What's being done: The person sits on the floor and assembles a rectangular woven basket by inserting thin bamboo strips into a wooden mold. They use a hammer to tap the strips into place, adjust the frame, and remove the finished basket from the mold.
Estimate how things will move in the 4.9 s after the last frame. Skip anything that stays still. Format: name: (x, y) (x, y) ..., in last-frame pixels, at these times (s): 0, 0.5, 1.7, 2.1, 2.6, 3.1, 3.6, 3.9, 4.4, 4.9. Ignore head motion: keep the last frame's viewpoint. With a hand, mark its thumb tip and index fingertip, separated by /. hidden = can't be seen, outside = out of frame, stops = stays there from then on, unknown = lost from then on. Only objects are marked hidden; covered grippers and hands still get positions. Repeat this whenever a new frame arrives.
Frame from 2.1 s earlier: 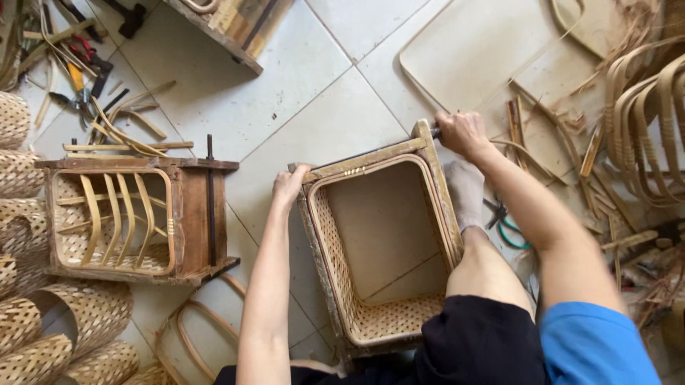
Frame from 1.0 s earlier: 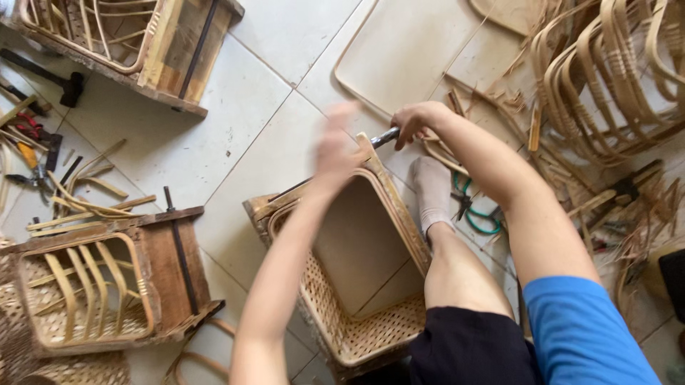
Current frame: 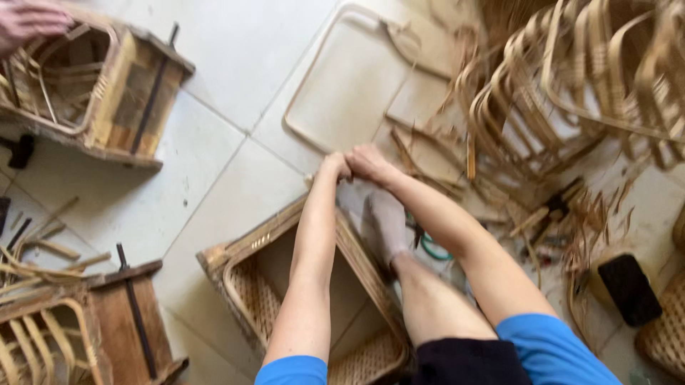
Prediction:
wooden mold with woven basket: (310, 299) (310, 299) (332, 304) (336, 302) (326, 301) (317, 296) stops
metal socket wrench: (351, 171) (349, 168) (359, 171) (372, 166) (357, 171) stops
left hand: (350, 176)/(347, 172) (346, 165)/(343, 163) (247, 240)/(253, 241) (247, 241)/(254, 243) (237, 241)/(242, 244) (272, 198)/(242, 177) (357, 185)/(355, 184) (350, 168)/(347, 169) (353, 187)/(352, 184) (350, 160)/(348, 160)
right hand: (350, 165)/(354, 161) (348, 156)/(353, 157) (364, 182)/(365, 177) (348, 166)/(356, 165) (360, 182)/(354, 167) (370, 178)/(366, 166) (361, 173)/(366, 167) (354, 158)/(361, 159) (360, 176)/(360, 166) (356, 155)/(359, 154)

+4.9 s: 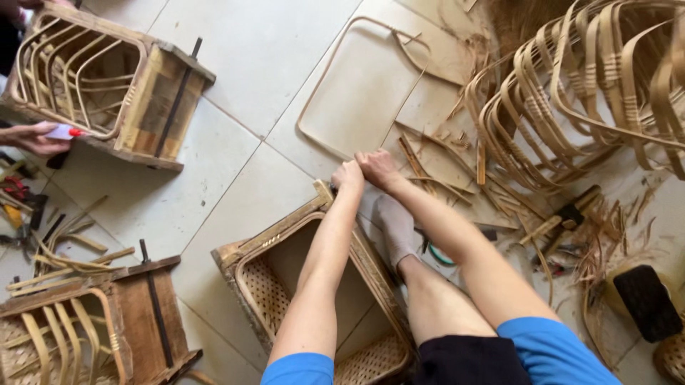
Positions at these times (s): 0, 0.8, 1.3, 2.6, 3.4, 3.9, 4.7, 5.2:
wooden mold with woven basket: (319, 302) (328, 308) (325, 301) (339, 302) (297, 243) (291, 235) (276, 229) (281, 234)
metal socket wrench: (358, 175) (369, 176) (368, 170) (380, 255) (471, 234) (438, 253) (417, 259) (407, 271)
left hand: (353, 168)/(351, 168) (246, 241)/(242, 241) (245, 247)/(244, 240) (287, 305)/(263, 287) (299, 347)/(281, 332) (297, 344)/(289, 328) (296, 363)/(280, 343) (298, 356)/(300, 350)
right hand: (358, 163)/(361, 162) (358, 177)/(359, 176) (361, 185)/(364, 184) (378, 269)/(377, 228) (459, 241)/(462, 223) (432, 264)/(431, 254) (408, 262)/(407, 260) (415, 275)/(416, 269)

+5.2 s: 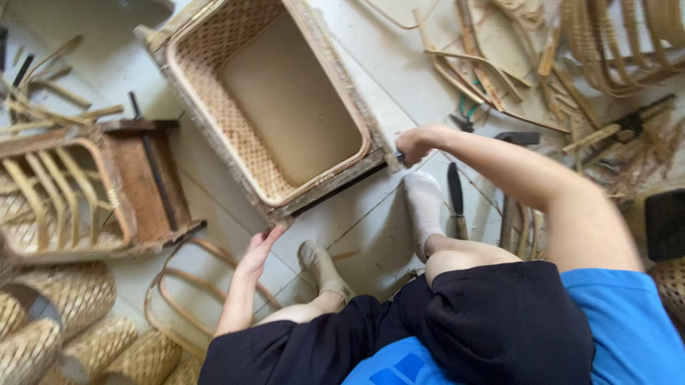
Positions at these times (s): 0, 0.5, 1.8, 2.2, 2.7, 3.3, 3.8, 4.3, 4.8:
wooden mold with woven basket: (270, 98) (290, 94) (286, 87) (285, 87) (292, 88) (288, 84) (277, 92) (281, 92) (277, 86)
metal socket wrench: (405, 155) (430, 153) (431, 142) (422, 145) (435, 157) (433, 149) (421, 158) (436, 147) (435, 144)
left hand: (283, 226)/(286, 225) (287, 224)/(293, 223) (281, 217)/(286, 215) (280, 218)/(285, 215) (283, 219)/(286, 220) (279, 221)/(282, 220) (279, 224)/(268, 214) stops
right hand: (413, 159)/(416, 154) (413, 166)/(410, 154) (404, 161)/(396, 144) (407, 152)/(407, 149) (408, 175)/(401, 149) (423, 187)/(410, 162) (404, 160)/(393, 130) (419, 187)/(402, 159) (407, 163)/(405, 158)

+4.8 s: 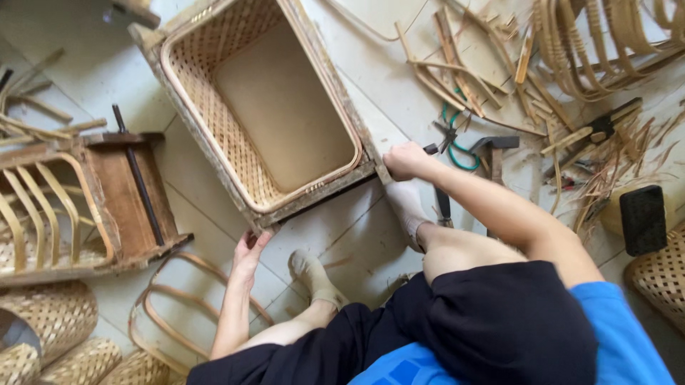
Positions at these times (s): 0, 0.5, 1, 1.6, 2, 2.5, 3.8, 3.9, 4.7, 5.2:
wooden mold with woven basket: (261, 98) (266, 106) (265, 107) (251, 100) (251, 101) (256, 112) (267, 112) (269, 112) (294, 171) (304, 161)
metal socket wrench: (420, 153) (408, 161) (412, 160) (405, 150) (412, 144) (415, 156) (412, 171) (416, 174) (368, 32) (338, 4)
left hand: (269, 239)/(255, 230) (273, 237)/(260, 227) (273, 239)/(258, 227) (267, 240)/(250, 224) (264, 238)/(243, 224) (267, 239)/(249, 224) (276, 239)/(270, 229) (275, 240)/(272, 233) (182, 142)/(178, 144) (191, 90)/(194, 94)
right hand: (393, 172)/(391, 168) (410, 177)/(392, 149) (395, 166)/(386, 144) (396, 156)/(389, 143) (396, 156)/(388, 143) (394, 168)/(386, 146) (396, 181)/(389, 167) (399, 183)/(391, 171) (369, 39)/(376, 34) (326, 22)/(331, 19)

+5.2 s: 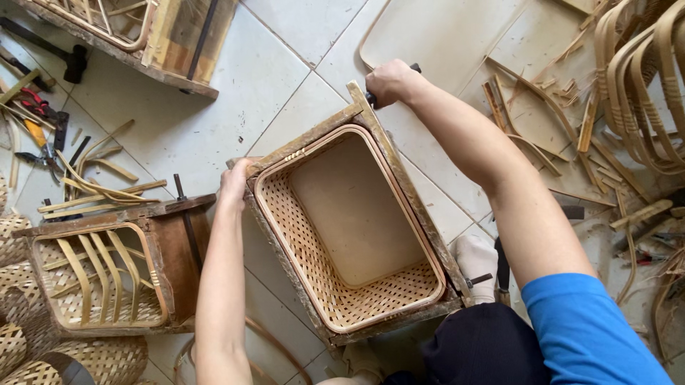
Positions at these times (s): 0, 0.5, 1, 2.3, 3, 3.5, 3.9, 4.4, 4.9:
metal socket wrench: (392, 83) (396, 90) (397, 93) (394, 85) (398, 93) (395, 90) (395, 86) (398, 99) (398, 86)
left hand: (252, 163)/(253, 163) (250, 160)/(242, 166) (246, 156)/(229, 161) (239, 155)/(225, 159) (239, 150)/(230, 154) (241, 152)/(238, 158) (243, 149)/(247, 163) stops
right hand: (379, 99)/(384, 96) (382, 113)/(371, 92) (370, 100)/(368, 84) (375, 94)/(369, 78) (377, 86)/(373, 78) (376, 94)/(368, 73) (376, 92)/(369, 76) (377, 95)/(372, 75) (415, 87)/(396, 79)

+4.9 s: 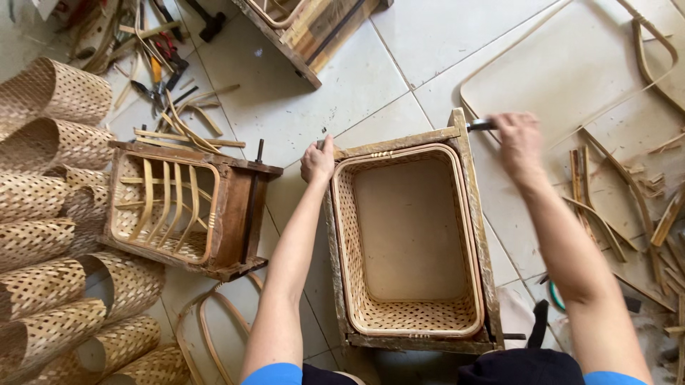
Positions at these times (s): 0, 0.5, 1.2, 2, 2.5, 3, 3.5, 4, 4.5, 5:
wooden mold with woven basket: (409, 241) (411, 239) (404, 233) (423, 240) (412, 200) (413, 210) (407, 209) (408, 209) (416, 210) (408, 210)
metal socket wrench: (490, 125) (525, 201) (539, 211) (555, 222) stops
left hand: (328, 136)/(327, 153) (335, 129)/(330, 142) (332, 138)/(331, 141) (372, 345)/(364, 321) (374, 308)/(368, 286) (377, 302)/(348, 271) (376, 307)/(352, 277) (372, 312)/(352, 280) (416, 296)/(421, 281) (420, 295)/(420, 286)
right hand: (509, 129)/(493, 117) (518, 191)/(522, 162) (447, 107)/(449, 113) (504, 360)/(509, 311) (501, 309)/(508, 274) (497, 319)/(517, 284) (492, 313)/(512, 276) (497, 309)/(510, 278) (505, 319)/(520, 287) (525, 319)/(529, 299)

